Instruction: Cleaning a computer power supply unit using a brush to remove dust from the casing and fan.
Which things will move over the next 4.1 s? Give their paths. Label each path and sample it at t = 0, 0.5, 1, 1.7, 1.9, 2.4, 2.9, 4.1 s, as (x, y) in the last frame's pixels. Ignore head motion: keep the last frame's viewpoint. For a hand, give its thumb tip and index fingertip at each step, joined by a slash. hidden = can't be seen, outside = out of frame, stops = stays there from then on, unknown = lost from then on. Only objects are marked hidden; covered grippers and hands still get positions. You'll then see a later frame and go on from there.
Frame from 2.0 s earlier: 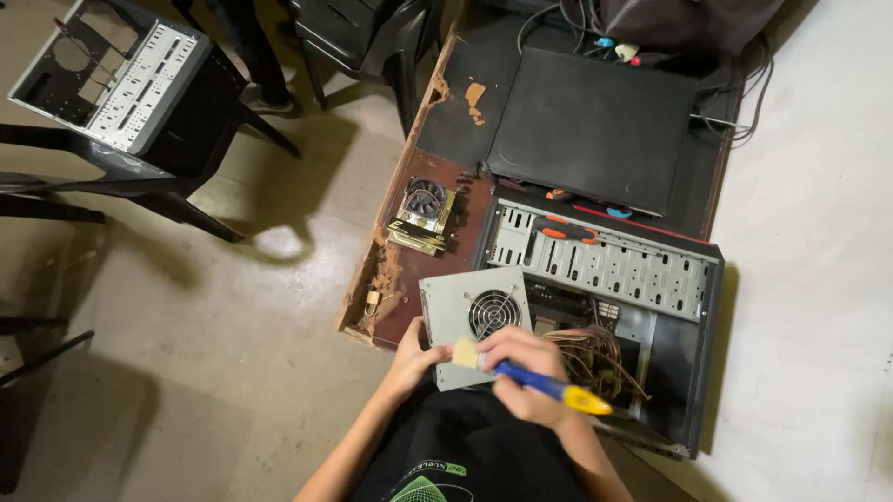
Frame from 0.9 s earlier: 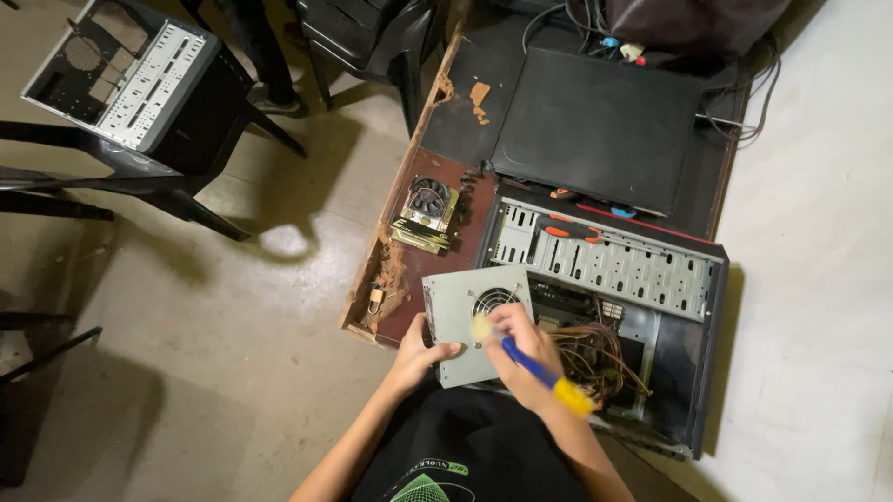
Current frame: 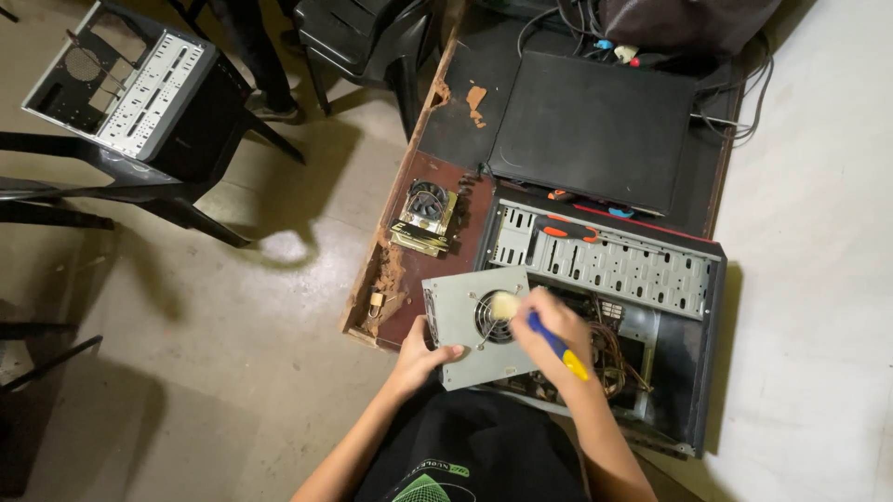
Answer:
blue and yellow paintbrush: (544, 335) (555, 352) (541, 351) (583, 337) (552, 362) (534, 373) (536, 366) (531, 305)
right hand: (517, 317)/(521, 312) (512, 328)/(516, 322) (485, 354)/(488, 341) (550, 312)/(556, 305) (499, 345)/(502, 334) (489, 353)/(491, 346) (486, 345)/(494, 339) (489, 290)/(492, 288)

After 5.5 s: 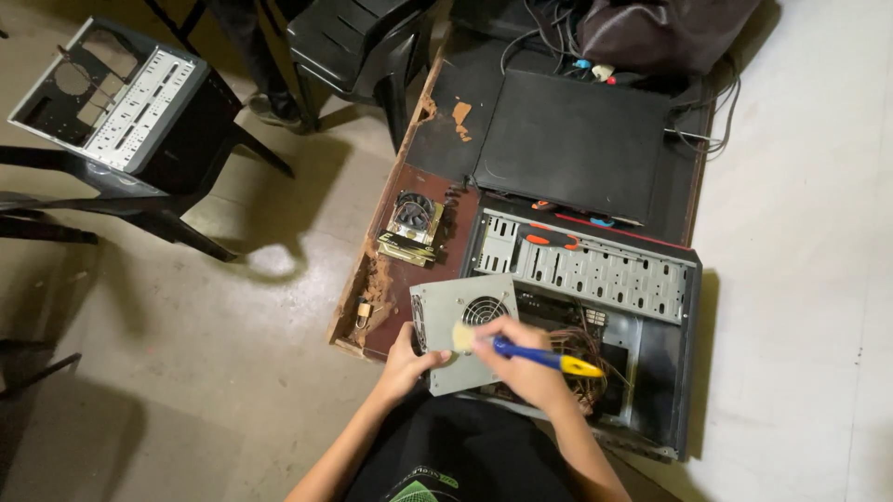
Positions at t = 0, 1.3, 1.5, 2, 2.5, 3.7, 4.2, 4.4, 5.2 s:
blue and yellow paintbrush: (527, 354) (528, 342) (554, 358) (542, 364) (518, 367) (515, 343) (509, 368) (530, 334) (537, 336)
left hand: (450, 352)/(425, 334) (436, 295)/(422, 289) (432, 296)/(422, 290) (434, 297)/(431, 287) (431, 299)/(425, 292) (446, 295)/(438, 275) (447, 296)/(440, 279) stops
right hand: (478, 347)/(478, 341) (511, 315)/(509, 296) (524, 322)/(507, 304) (515, 362)/(513, 369) (496, 367)/(487, 358) (484, 338)/(478, 334) (462, 378)/(456, 370) (495, 320)/(493, 310) (502, 345)/(493, 340)

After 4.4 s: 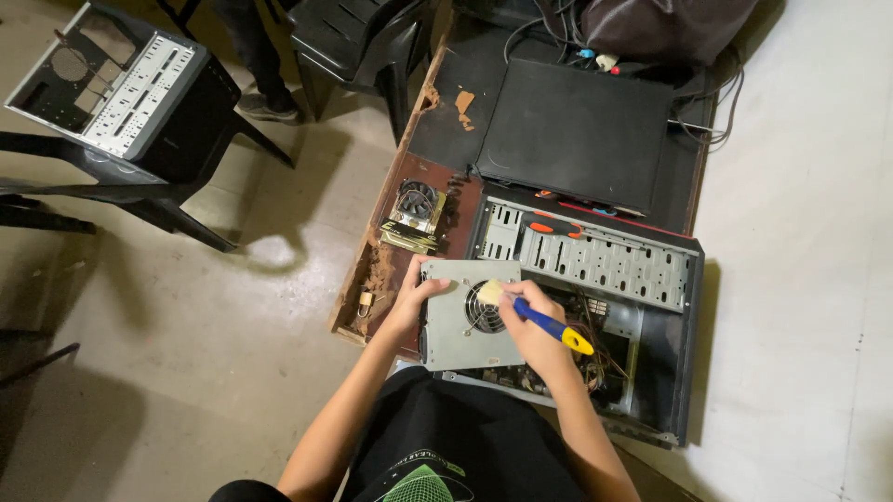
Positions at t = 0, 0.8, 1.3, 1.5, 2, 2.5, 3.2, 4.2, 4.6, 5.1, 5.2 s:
blue and yellow paintbrush: (536, 318) (543, 319) (542, 320) (536, 324) (547, 299) (525, 304) (515, 308) (553, 309) (558, 287) (524, 269) (551, 266)
right hand: (502, 304)/(499, 294) (509, 328)/(500, 323) (517, 327)/(511, 328) (497, 329)/(486, 326) (521, 304)/(513, 299) (485, 294)/(487, 294) (477, 315)/(480, 317) (507, 293)/(510, 289) (520, 270)/(522, 265) (497, 267)/(502, 268) (534, 261)/(540, 264)

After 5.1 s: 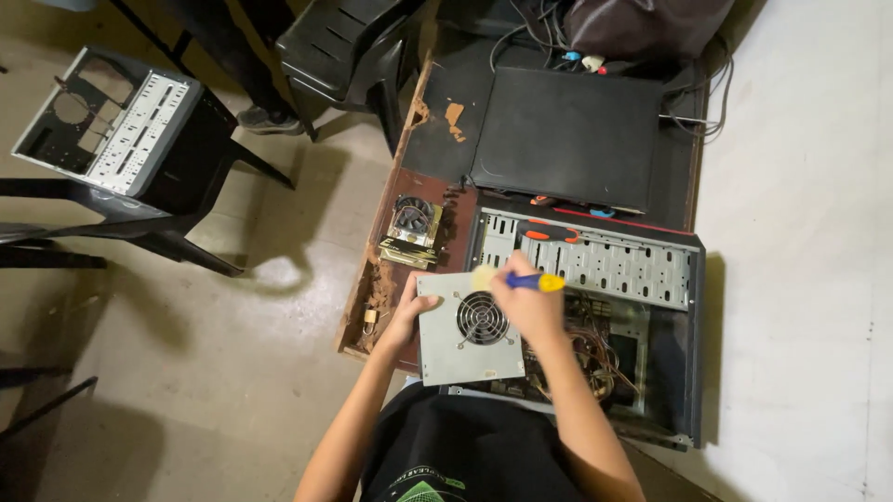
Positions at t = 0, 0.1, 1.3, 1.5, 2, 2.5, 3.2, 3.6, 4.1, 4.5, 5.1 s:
blue and yellow paintbrush: (519, 280) (546, 275) (532, 369) (578, 345) (564, 324) (569, 377) (554, 297) (537, 328) (534, 326) (523, 321) (579, 299)
right hand: (492, 280)/(497, 280) (529, 272)/(535, 274) (496, 365)/(500, 361) (535, 322)/(533, 320) (525, 316)/(524, 313) (536, 385)/(535, 391) (513, 290)/(515, 286) (494, 323)/(492, 322) (500, 332)/(494, 329) (493, 322)/(489, 320) (556, 271)/(546, 257)

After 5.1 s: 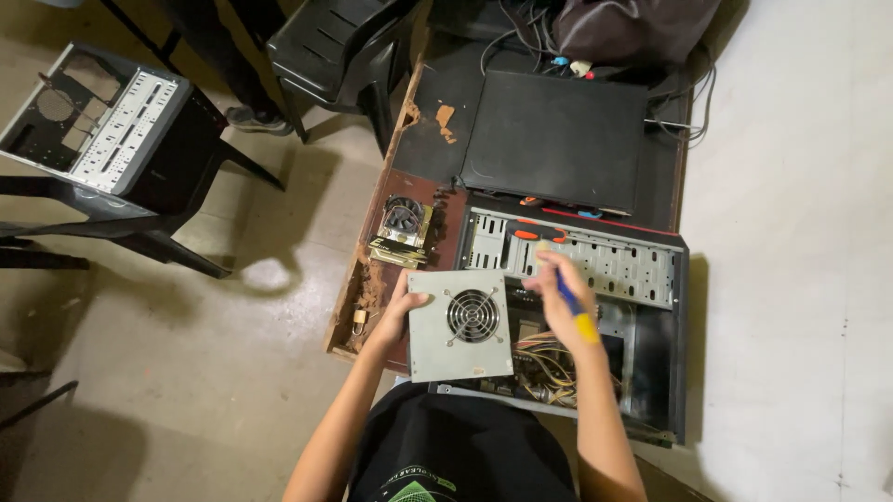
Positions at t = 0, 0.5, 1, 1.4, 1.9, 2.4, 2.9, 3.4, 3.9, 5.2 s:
blue and yellow paintbrush: (568, 296) (512, 294) (496, 297) (500, 294) (506, 292) (448, 338) (443, 325) (467, 311) (505, 334) (488, 311)
left hand: (434, 300)/(430, 283) (434, 302)/(429, 282) (425, 294)/(429, 278) (424, 319)/(406, 276) (419, 370)/(406, 315) (417, 371)/(402, 312) (418, 371)/(401, 316) (424, 369)/(407, 314) stops
right hand: (545, 268)/(536, 254) (482, 284)/(505, 268) (470, 283)/(502, 266) (469, 283)/(506, 264) (488, 276)/(494, 255) (428, 354)/(414, 352) (430, 342)/(416, 344) (438, 311)/(441, 326) (469, 321)/(494, 351) (461, 308)/(485, 342)

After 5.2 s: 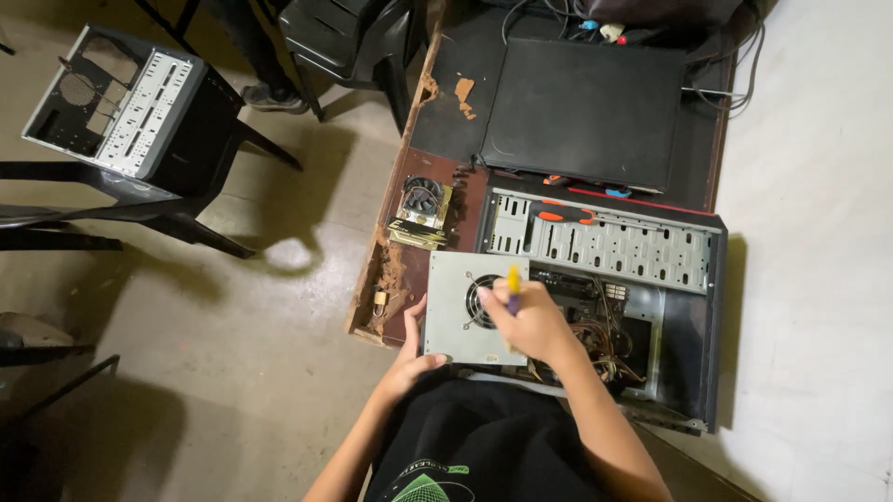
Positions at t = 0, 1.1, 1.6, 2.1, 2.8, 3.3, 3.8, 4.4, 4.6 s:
blue and yellow paintbrush: (512, 300) (560, 313) (532, 312) (514, 342) (542, 310) (544, 302) (535, 314) (542, 317) (548, 320)
right hand: (484, 296)/(509, 331) (512, 274)/(518, 308) (503, 278)/(498, 302) (484, 306)/(486, 325) (505, 291)/(514, 319) (502, 296)/(522, 324) (501, 300)/(512, 326) stops

